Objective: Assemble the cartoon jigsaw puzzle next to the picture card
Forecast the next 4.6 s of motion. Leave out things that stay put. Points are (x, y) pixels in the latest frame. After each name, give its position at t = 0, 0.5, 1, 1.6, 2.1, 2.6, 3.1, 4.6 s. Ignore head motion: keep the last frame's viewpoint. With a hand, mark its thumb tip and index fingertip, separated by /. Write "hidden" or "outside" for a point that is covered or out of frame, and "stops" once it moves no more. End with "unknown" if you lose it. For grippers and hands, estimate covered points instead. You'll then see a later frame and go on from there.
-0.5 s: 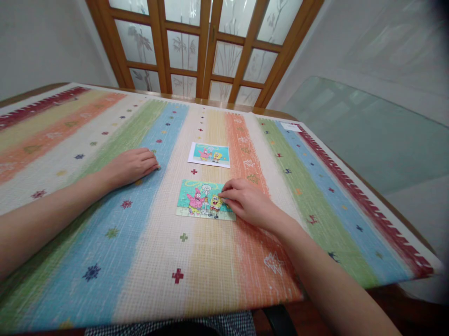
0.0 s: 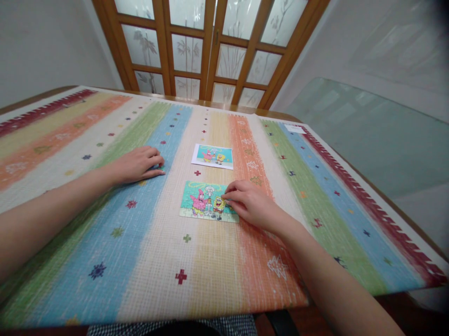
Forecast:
small turquoise puzzle piece: (162, 168) (193, 170) (235, 192) (232, 191) (230, 191) (232, 191) (231, 193) hidden
left hand: (164, 174)/(161, 168) (195, 171)/(183, 172) (233, 191)/(222, 192) (221, 203)/(223, 201) (218, 207)/(223, 205) (217, 208)/(226, 199) (218, 208)/(227, 200) (186, 199)/(196, 180)
right hand: (229, 201)/(221, 202) (233, 187)/(226, 187) (230, 181)/(235, 198) (232, 184)/(238, 194) (231, 190)/(237, 198) (233, 190)/(236, 193) (233, 195)/(236, 198) (235, 193)/(227, 182)

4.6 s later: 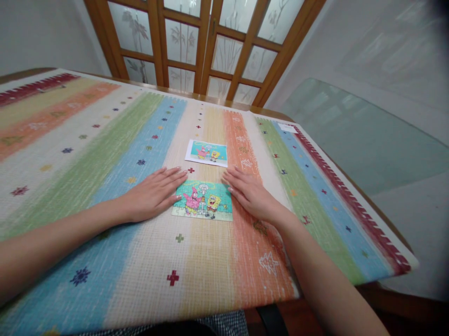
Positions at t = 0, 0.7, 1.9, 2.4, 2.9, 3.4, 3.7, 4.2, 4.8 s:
left hand: (179, 196)/(189, 177) (180, 200)/(188, 180) (173, 188)/(178, 161) (176, 221)/(188, 172) unknown
right hand: (229, 191)/(221, 180) (222, 214)/(220, 184) (234, 187)/(225, 176) (234, 190)/(225, 176) (232, 196)/(223, 182) (230, 197)/(221, 185) (231, 190)/(222, 179) (202, 216)/(200, 189) (177, 230)/(184, 193)

